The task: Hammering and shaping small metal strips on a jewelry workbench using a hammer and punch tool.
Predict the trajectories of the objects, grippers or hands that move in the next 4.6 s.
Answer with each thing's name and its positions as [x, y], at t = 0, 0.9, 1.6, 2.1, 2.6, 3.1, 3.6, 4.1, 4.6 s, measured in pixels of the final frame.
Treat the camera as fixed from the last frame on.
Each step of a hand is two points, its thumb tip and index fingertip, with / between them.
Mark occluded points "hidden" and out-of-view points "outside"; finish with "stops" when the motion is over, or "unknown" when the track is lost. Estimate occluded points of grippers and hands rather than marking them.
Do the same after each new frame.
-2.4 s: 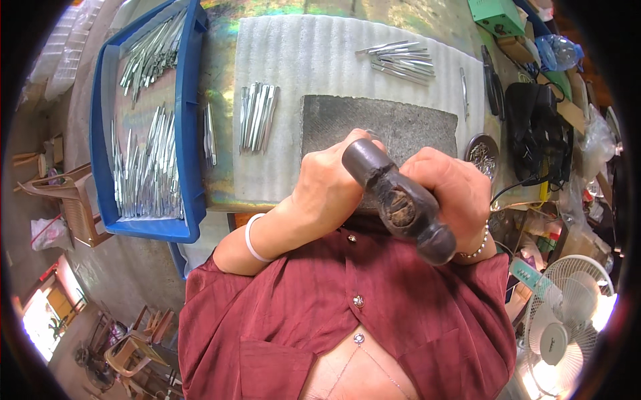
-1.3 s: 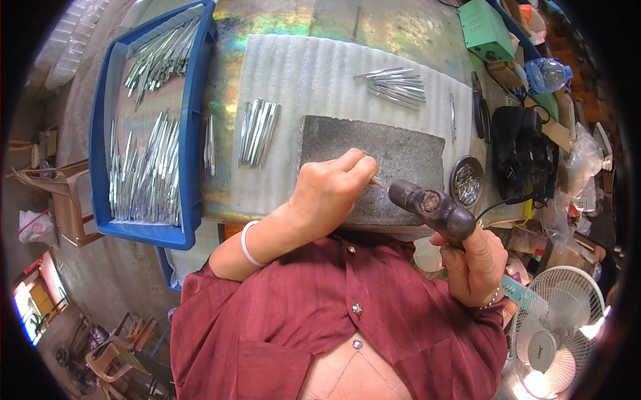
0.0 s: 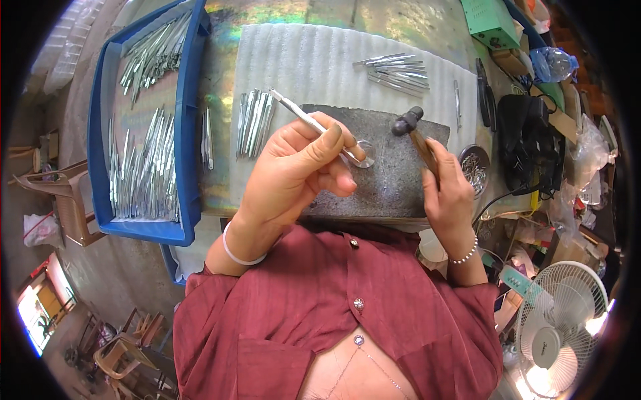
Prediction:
ball-peen hammer with wooden handle: [419, 142] [399, 139] stops
slim silver metal strip: [312, 123] [343, 143] [356, 166] [358, 198] [358, 199] [355, 213] [351, 226] [354, 225] [375, 229]
slim silver metal tool with pointed tip: [458, 104] [458, 95] [408, 189] [366, 190] [369, 183] [368, 187] [349, 219] [351, 224] [375, 227]
left hand: [331, 127]/[346, 138] [359, 161]/[355, 152] [354, 194]/[364, 185] [353, 199]/[355, 184] [357, 205]/[361, 189] [359, 211]/[357, 203] [365, 197]/[358, 197] [369, 198]/[359, 201] [398, 206]/[381, 205]
right hand: [429, 173]/[432, 139] [460, 101]/[463, 85] [417, 167]/[405, 166] [374, 185]/[373, 176] [365, 194]/[372, 181] [364, 199]/[371, 186] [368, 159]/[371, 172] [373, 164]/[373, 174] [406, 169]/[403, 185]

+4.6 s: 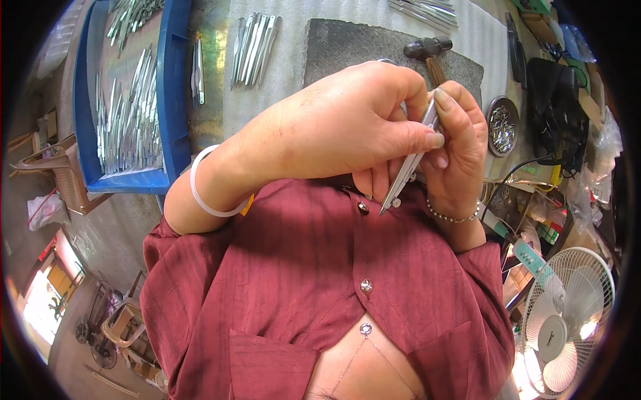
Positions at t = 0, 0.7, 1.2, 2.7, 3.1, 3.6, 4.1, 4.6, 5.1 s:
slim silver metal strip: [406, 165] [419, 161] [434, 149] [433, 147] [423, 149] [417, 60] [343, 70] [371, 138] [361, 145]
slim silver metal tool with pointed tip: [417, 153] [423, 155] [433, 148] [432, 148] [429, 148] [519, 89] [507, 71] [497, 56] [497, 56]
left hand: [438, 136]/[414, 135] [451, 140]/[419, 141] [466, 131]/[439, 131] [465, 139]/[442, 130] [452, 136]/[435, 127] [407, 78]/[404, 70] [314, 58]/[312, 45] [368, 159]/[363, 149] [363, 158]/[366, 149]
right hand: [447, 93]/[441, 112] [464, 101]/[456, 109] [473, 95]/[466, 105] [477, 105]/[468, 113] [470, 98]/[461, 103] [552, 62]/[538, 67] [478, 57]/[478, 33] [375, 122]/[370, 116] [363, 110]/[361, 114]

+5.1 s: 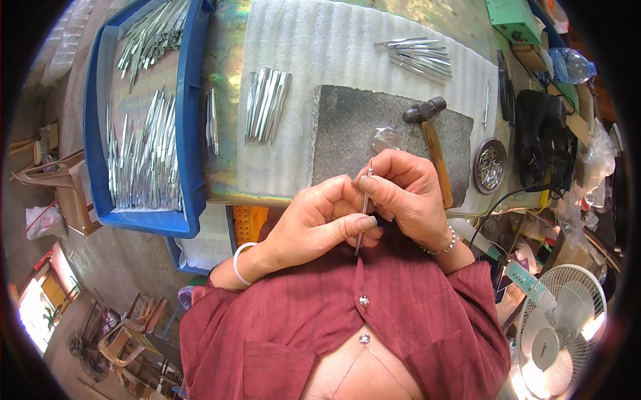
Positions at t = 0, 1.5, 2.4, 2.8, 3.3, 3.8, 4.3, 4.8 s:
slim silver metal strip: [365, 208] [369, 200] [365, 201] [361, 204] [356, 218] [363, 223] [365, 226] [360, 220]
left hand: [366, 219]/[368, 210] [371, 211]/[380, 189] [367, 209]/[378, 187] [363, 213]/[374, 192] [366, 234]/[346, 222] [365, 239]/[351, 227] [369, 232]/[373, 225] [365, 227]/[367, 217]
right hand: [368, 179]/[366, 182] [369, 164]/[359, 169] [361, 165]/[354, 170] [356, 168]/[350, 174] [364, 180]/[350, 185] [381, 191]/[364, 195] [367, 200]/[367, 200] [365, 189]/[359, 194]

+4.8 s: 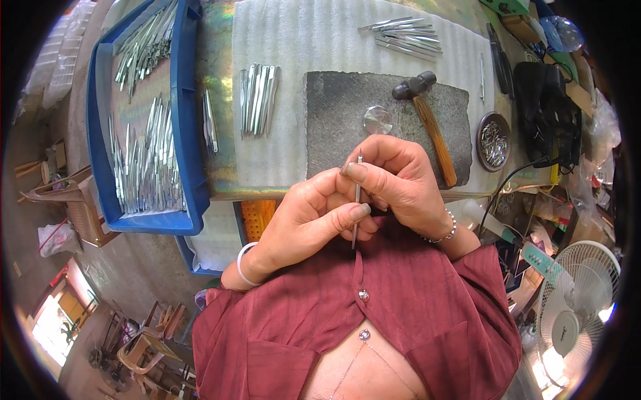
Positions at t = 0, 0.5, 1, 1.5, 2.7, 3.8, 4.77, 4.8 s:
ball-peen hammer with wooden handle: [426, 116] [426, 116] [426, 116] [426, 116] [510, 132] [506, 134] [441, 133] [436, 133]
slim silver metal strip: [357, 201] [334, 173] [216, 148] [267, 75] [281, 95] stops
slim silver metal strip: hidden hidden hidden hidden [332, 40] [319, 134] [351, 128] [349, 129]
left hand: [362, 207]/[364, 198] [318, 183]/[314, 173] [211, 146]/[215, 137] [268, 85]/[259, 74] [279, 59]/[275, 49] [331, 141]/[337, 130] [362, 148]/[369, 134] [361, 148]/[369, 133]
right hand: [356, 167]/[352, 173] [358, 156]/[348, 153] unknown

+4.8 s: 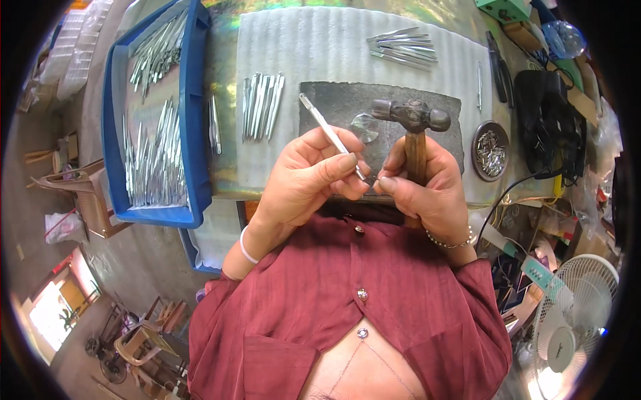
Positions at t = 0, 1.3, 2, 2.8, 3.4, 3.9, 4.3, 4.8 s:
ball-peen hammer with wooden handle: [415, 138] [400, 130] [398, 130] [398, 134] [385, 121] [408, 123] [408, 123] [434, 130]
slim silver metal strip: [332, 136] [317, 134] [309, 134] [303, 147] [300, 121] [317, 124] [318, 123] [376, 157]
tiny metal pin: [373, 185] [359, 172] [355, 168] [357, 169] hidden hidden hidden hidden
left hand: [342, 153]/[351, 140] [334, 149]/[341, 141] [326, 146]/[334, 143] [324, 153]/[334, 149] [336, 136]/[338, 128] [348, 134]/[349, 131] [347, 132]/[349, 131] [352, 154]/[366, 138]
right hand: [390, 182]/[393, 161] [371, 179]/[376, 158] [365, 171]/[373, 160] [380, 161]/[376, 151] [374, 140]/[382, 118] [398, 145]/[398, 123] [396, 148]/[399, 132] [392, 177]/[405, 133]

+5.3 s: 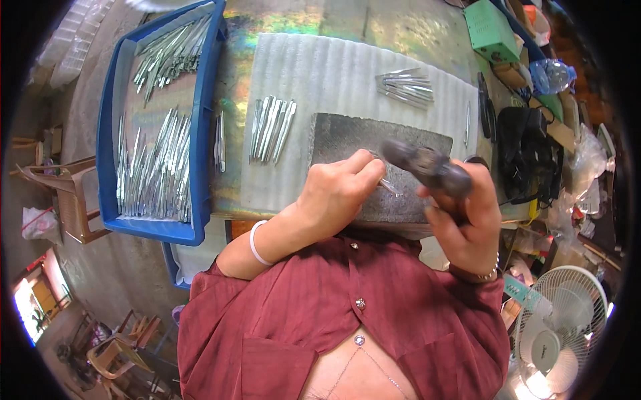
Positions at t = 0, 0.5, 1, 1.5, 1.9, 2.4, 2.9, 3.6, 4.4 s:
ball-peen hammer with wooden handle: [434, 177] [450, 209] [432, 217] [495, 203] [418, 152] stops
slim silver metal tool with pointed tip: [468, 124] [468, 124] [468, 124] [468, 124] [468, 124] [470, 111] [477, 143] [383, 181] [383, 181]
slim silver metal strip: [385, 183] [388, 182] [387, 185] [374, 157] [321, 128] [337, 140] [341, 163] [367, 192] [368, 198]
left hand: [367, 180]/[375, 172] [364, 174]/[379, 171] [372, 174]/[375, 170] [384, 173]/[381, 172] [338, 135]/[352, 143] [364, 162]/[361, 140] [350, 176]/[359, 166] [364, 200]/[369, 186] [371, 205]/[374, 198]
right hand: [426, 212]/[435, 181] [447, 239]/[454, 206] [445, 246]/[449, 212] [474, 234]/[488, 198] [426, 181]/[431, 148] [471, 120]/[477, 111] [484, 130]/[474, 126] [380, 189]/[386, 178] [378, 192]/[383, 183]

